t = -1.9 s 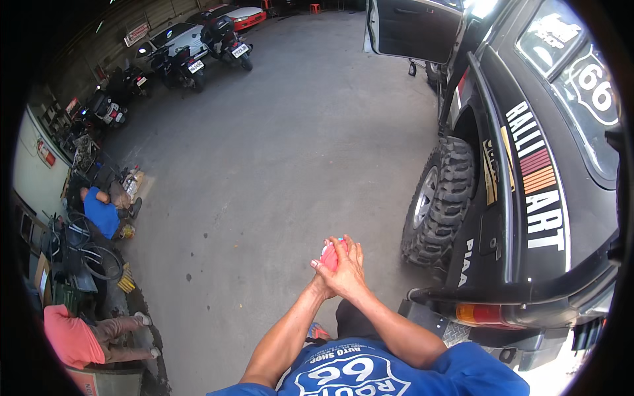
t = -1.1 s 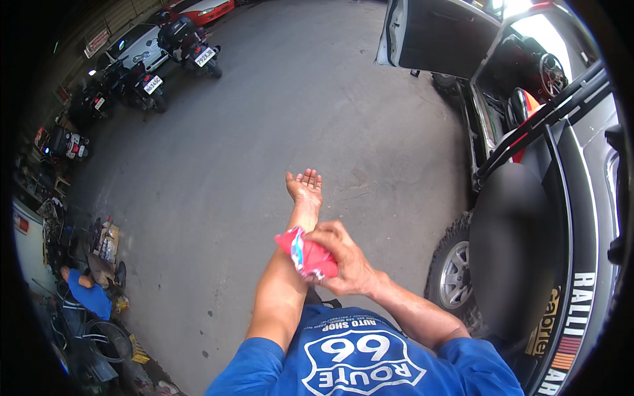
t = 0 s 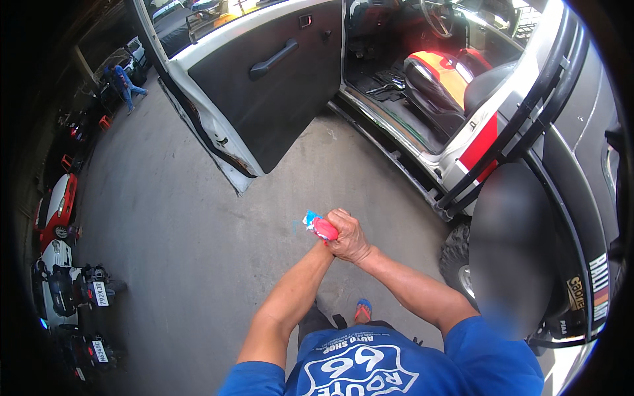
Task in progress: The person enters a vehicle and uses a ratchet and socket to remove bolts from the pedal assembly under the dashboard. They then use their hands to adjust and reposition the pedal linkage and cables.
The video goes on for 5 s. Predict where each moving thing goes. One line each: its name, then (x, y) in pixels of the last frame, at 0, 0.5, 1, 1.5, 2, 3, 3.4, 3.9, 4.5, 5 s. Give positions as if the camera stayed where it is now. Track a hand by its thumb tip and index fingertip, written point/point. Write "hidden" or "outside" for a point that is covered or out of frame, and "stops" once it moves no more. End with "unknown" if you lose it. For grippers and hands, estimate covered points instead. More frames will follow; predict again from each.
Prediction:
red, blue and black rag: (320, 227) (348, 151) (378, 120) (380, 118) (408, 95) (420, 112) (413, 112) (414, 124) (414, 47) (390, 94)
left hand: (349, 226)/(347, 215) (313, 140)/(334, 143) (347, 90)/(384, 110) (378, 78)/(393, 86) (454, 50)/(476, 65) (419, 103)/(428, 112) (405, 104)/(416, 116) (423, 113)/(426, 131) (412, 43)/(419, 46) (386, 82)/(382, 91)
right hand: (325, 231)/(326, 226) (344, 147)/(352, 145) (379, 107)/(384, 108) (382, 106)/(385, 112) (414, 89)/(402, 91) (444, 109)/(438, 116) (434, 139)/(445, 144) (461, 49)/(466, 45) (420, 29)/(431, 36) (366, 85)/(368, 88)

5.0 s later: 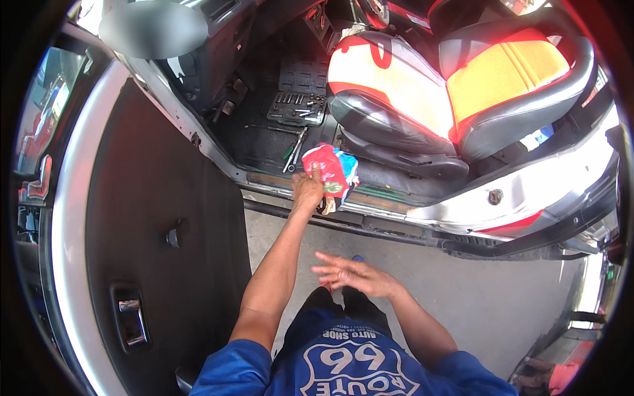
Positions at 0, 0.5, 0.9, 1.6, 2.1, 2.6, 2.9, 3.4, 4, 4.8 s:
red, blue and black rag: (330, 173) (300, 137) (302, 135) (290, 147) (323, 203) (332, 176) (327, 155) (364, 205) (359, 160) (363, 159)
steel ratchet handle: (278, 129) hidden hidden (310, 187) (352, 203) (354, 218) (420, 196) (379, 167) (368, 187) (368, 198)
long socket extension bar: (293, 152) hidden hidden (300, 112) (292, 153) (299, 143) (306, 98) (393, 160) (359, 161) (362, 145)
left hand: (315, 161)/(310, 170) (306, 143)/(290, 140) (305, 141)/(301, 131) (280, 142)/(279, 135) (312, 195)/(313, 184) (334, 172)/(332, 171) (307, 132)/(326, 137) (361, 186)/(361, 199) (360, 158)/(365, 161) (349, 148)/(359, 154)
right hand: (341, 271)/(328, 244) (386, 280)/(392, 273) (371, 269)/(375, 263) (321, 178)/(315, 178) (348, 206)/(326, 207) (342, 206)/(345, 185) (403, 182)/(396, 176) (373, 179)/(367, 183) (362, 204)/(361, 195) (356, 212)/(359, 203)

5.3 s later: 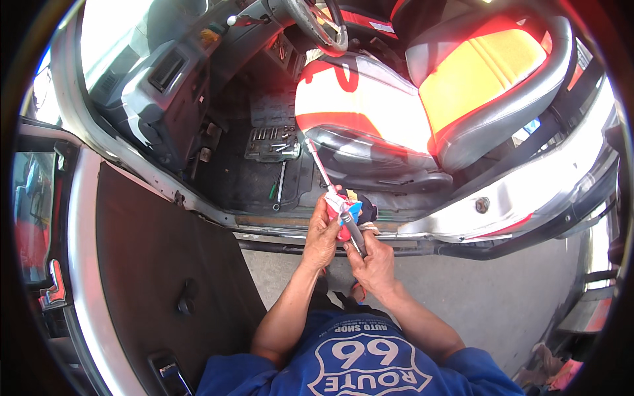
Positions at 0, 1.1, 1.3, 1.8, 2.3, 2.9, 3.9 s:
red, blue and black rag: (349, 212) (298, 198) (325, 217) (336, 218) (332, 235) (337, 259) (279, 239)
steel ratchet handle: (357, 238) (353, 264) (360, 253) (359, 252) (368, 251) (354, 245) (333, 231)
long socket extension bar: (329, 183) (312, 227) (319, 218) (326, 210) (322, 210) (341, 217) (273, 232)
left hand: (343, 211)/(340, 189) (274, 177)/(286, 170) (302, 200)/(320, 191) (319, 202)/(333, 195) (309, 208)/(331, 219) (332, 221)/(344, 236) (273, 232)/(280, 237)
right hand: (347, 246)/(355, 241) (341, 274)/(340, 270) (344, 263)/(343, 259) (347, 256)/(349, 254) (351, 255)/(351, 250) (348, 241)/(345, 229) (320, 224)/(322, 223)

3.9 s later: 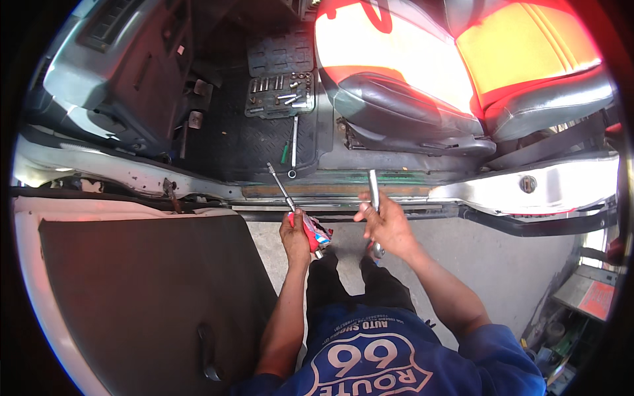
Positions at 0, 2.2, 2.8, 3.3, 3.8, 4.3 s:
red, blue and black rag: (314, 232) (244, 148) (237, 127) stops
steel ratchet handle: (375, 210) (256, 119) (229, 73) (235, 68) (241, 58) (250, 71)
long socket extension bar: (293, 209) (227, 139) (233, 130) (267, 124) (228, 129) (218, 92)
left hand: (294, 209)/(303, 214) (231, 144)/(222, 143) (213, 108)/(213, 113) (248, 111)/(232, 105) (203, 115)/(186, 115) (185, 82)/(187, 85)
right hand: (360, 203)/(359, 198) (245, 114)/(241, 111) (219, 77)/(226, 73) (233, 66)/(228, 66) (235, 58)/(240, 39) (251, 68)/(239, 62)

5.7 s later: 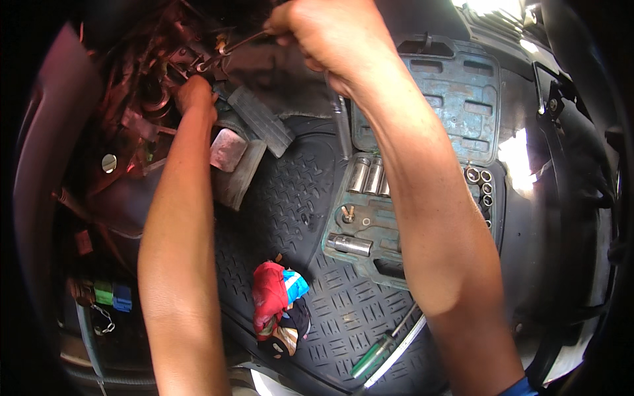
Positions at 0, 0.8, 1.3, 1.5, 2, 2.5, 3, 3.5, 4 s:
steel ratchet handle: (339, 104) (331, 80) (321, 77) (274, 79) (287, 90) (266, 61) (247, 33) (247, 31) (229, 106)
long socket extension bar: (236, 46) (239, 23) (226, 26) hidden hidden hidden hidden hidden (211, 46)
left hand: (196, 77)/(195, 76) (199, 61)/(176, 72) (181, 66)/(163, 67) (198, 80)/(192, 78) (254, 108)/(241, 99) (238, 107)/(229, 97) (236, 108)/(220, 95) (252, 113)/(245, 107) (216, 103)/(232, 98)
right hand: (290, 17)/(296, 31) outside/(279, 9) outside/(264, 6) (230, 8)/(223, 15) (261, 16)/(253, 25) (239, 39)/(240, 47) (233, 39)/(234, 45) (234, 39)/(233, 46) (233, 35)/(218, 50)

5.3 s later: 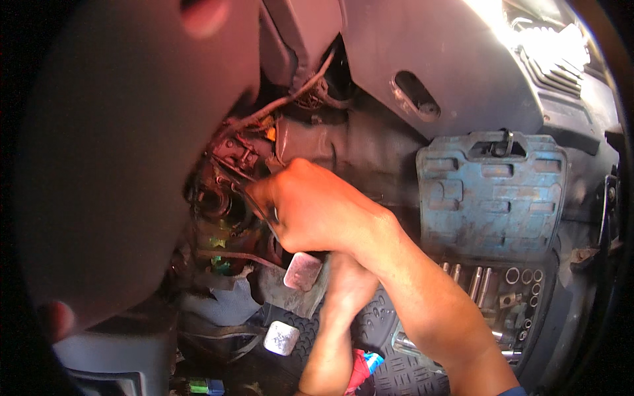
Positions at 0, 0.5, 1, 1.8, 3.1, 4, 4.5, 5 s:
steel ratchet handle: (276, 214) (276, 199) (277, 204) (278, 211) (303, 234) (320, 220) (290, 204) hidden
long socket extension bar: (243, 190) (246, 193) (246, 191) (250, 192) (254, 182) (260, 178) (254, 188) (259, 179)
left hand: (373, 247)/(358, 227) (262, 241)/(248, 213) (260, 211)/(275, 188) (238, 197)/(253, 177) (235, 183)/(244, 166) (242, 172)/(253, 157) (230, 185)/(239, 173) (242, 177)/(253, 161)
right hand: (285, 216)/(269, 210) (287, 203)/(271, 193) (271, 195)/(262, 170) (279, 236)/(249, 166) (306, 205)/(295, 182) (319, 200)/(301, 185) (295, 209)/(291, 188) (305, 192)/(288, 173)

